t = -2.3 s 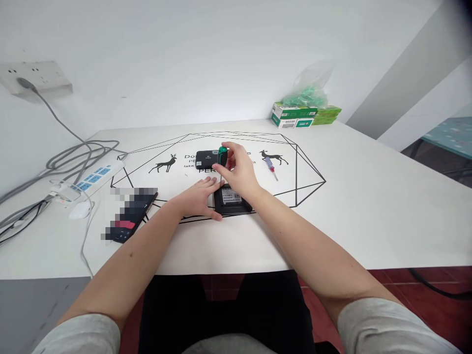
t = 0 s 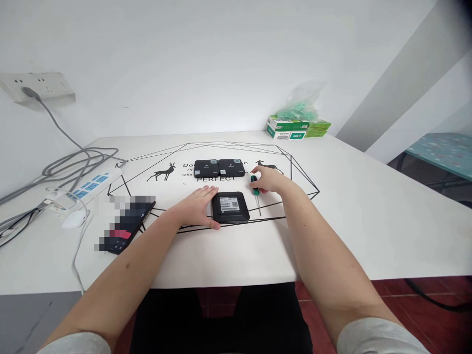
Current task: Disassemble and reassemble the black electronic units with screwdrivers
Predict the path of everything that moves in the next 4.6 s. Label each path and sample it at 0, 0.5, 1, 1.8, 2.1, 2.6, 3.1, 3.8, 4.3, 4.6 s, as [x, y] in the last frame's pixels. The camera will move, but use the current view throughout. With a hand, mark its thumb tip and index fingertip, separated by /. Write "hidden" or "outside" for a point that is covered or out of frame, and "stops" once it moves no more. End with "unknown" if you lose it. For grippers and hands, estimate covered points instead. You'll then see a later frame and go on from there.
blue and red screwdriver: hidden [260, 168] [191, 180] [191, 180] [196, 178] [192, 185] [191, 184] [190, 181] [192, 182] [194, 185]
black electronic unit with white label: [230, 206] [231, 207] [230, 207] [224, 202] [221, 202] [220, 202] [221, 201] [221, 202] stops
left hand: [221, 230]/[219, 189] [220, 198]/[215, 183] [188, 168]/[184, 171] [192, 170]/[189, 169] [200, 175]/[196, 165] [195, 180]/[184, 173] [192, 176]/[183, 170] [190, 174]/[182, 168] [192, 177]/[183, 169] [195, 179]/[190, 172]
right hand: [251, 186]/[253, 175] [255, 171]/[258, 173] [224, 218]/[213, 188] [224, 222]/[211, 191] [221, 220]/[208, 191] [221, 220]/[207, 189] [221, 219]/[208, 189] [221, 220]/[208, 189] [222, 220]/[207, 188] [224, 223]/[206, 193]

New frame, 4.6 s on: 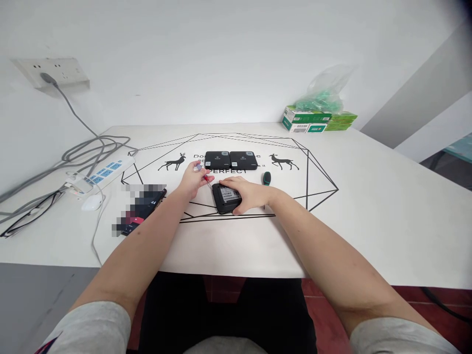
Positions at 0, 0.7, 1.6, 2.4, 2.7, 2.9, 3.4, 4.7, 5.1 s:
left hand: [206, 170]/[200, 162] [202, 169]/[194, 162] [206, 172]/[199, 163] [202, 169]/[195, 163] [199, 169]/[190, 162] [196, 169]/[187, 162] [198, 171]/[189, 165] [201, 172]/[196, 165] [203, 173]/[199, 165]

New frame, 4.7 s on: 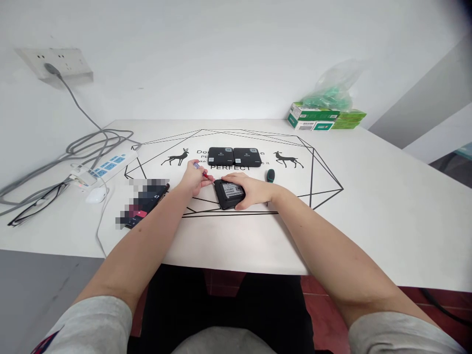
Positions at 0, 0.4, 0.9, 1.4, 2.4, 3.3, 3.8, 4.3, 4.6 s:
blue and red screwdriver: [205, 172] [206, 174] [206, 174] [206, 174] [201, 174] [204, 175] [195, 171] [192, 175] [192, 181]
left hand: [204, 168]/[200, 160] [206, 168]/[202, 161] [205, 169]/[202, 161] [205, 170]/[203, 163] [198, 168]/[190, 160] [202, 169]/[199, 161] [193, 163]/[187, 153] [200, 180]/[201, 167] [221, 215]/[222, 168]
right hand: [236, 210]/[219, 179] [237, 211]/[220, 180] [237, 211]/[220, 180] [237, 210]/[219, 180] [236, 209]/[220, 179] [236, 211]/[218, 180] [235, 212]/[222, 181] [223, 210]/[210, 181] [222, 212]/[216, 187]

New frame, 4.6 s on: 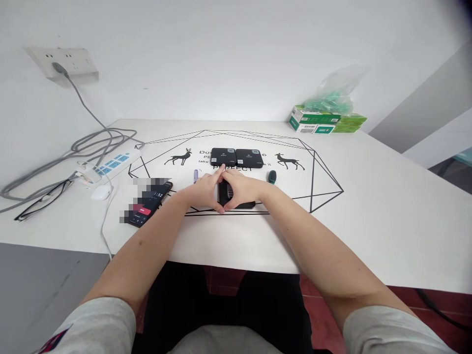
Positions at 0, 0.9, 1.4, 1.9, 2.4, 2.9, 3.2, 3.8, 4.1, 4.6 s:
blue and red screwdriver: [195, 178] [195, 178] [195, 178] [195, 178] [195, 178] [195, 178] [195, 178] [198, 178] [200, 173] [207, 168]
black electronic unit with white label: [236, 194] [238, 195] [244, 196] [250, 194] [250, 196] [250, 196] [248, 194] [239, 192] stops
left hand: [223, 215]/[224, 169] [229, 212]/[225, 162] [236, 211]/[228, 165] [249, 212]/[231, 159] [247, 212]/[231, 156] [249, 214]/[233, 156] [244, 212]/[231, 158] [201, 171]/[196, 170] [203, 162]/[198, 166] [204, 158]/[200, 158]
right hand: [224, 212]/[218, 187] [215, 180]/[209, 186] [217, 172]/[217, 185] [230, 167]/[229, 187] [231, 163]/[228, 186] [233, 160]/[232, 183] [228, 163]/[227, 179] [236, 208]/[225, 177] stops

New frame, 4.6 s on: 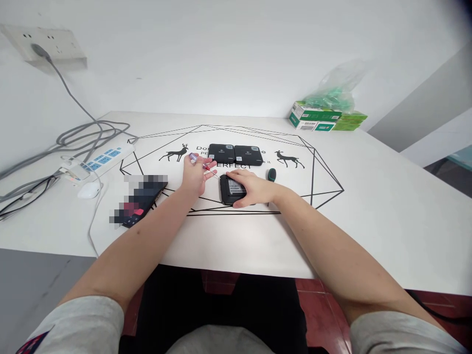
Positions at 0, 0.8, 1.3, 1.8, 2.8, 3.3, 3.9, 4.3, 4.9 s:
left hand: [202, 154]/[198, 155] [209, 157]/[201, 151] [210, 164]/[197, 151] [210, 162]/[195, 151] [213, 162]/[198, 150] [211, 163]/[199, 152] [213, 167]/[201, 153] stops

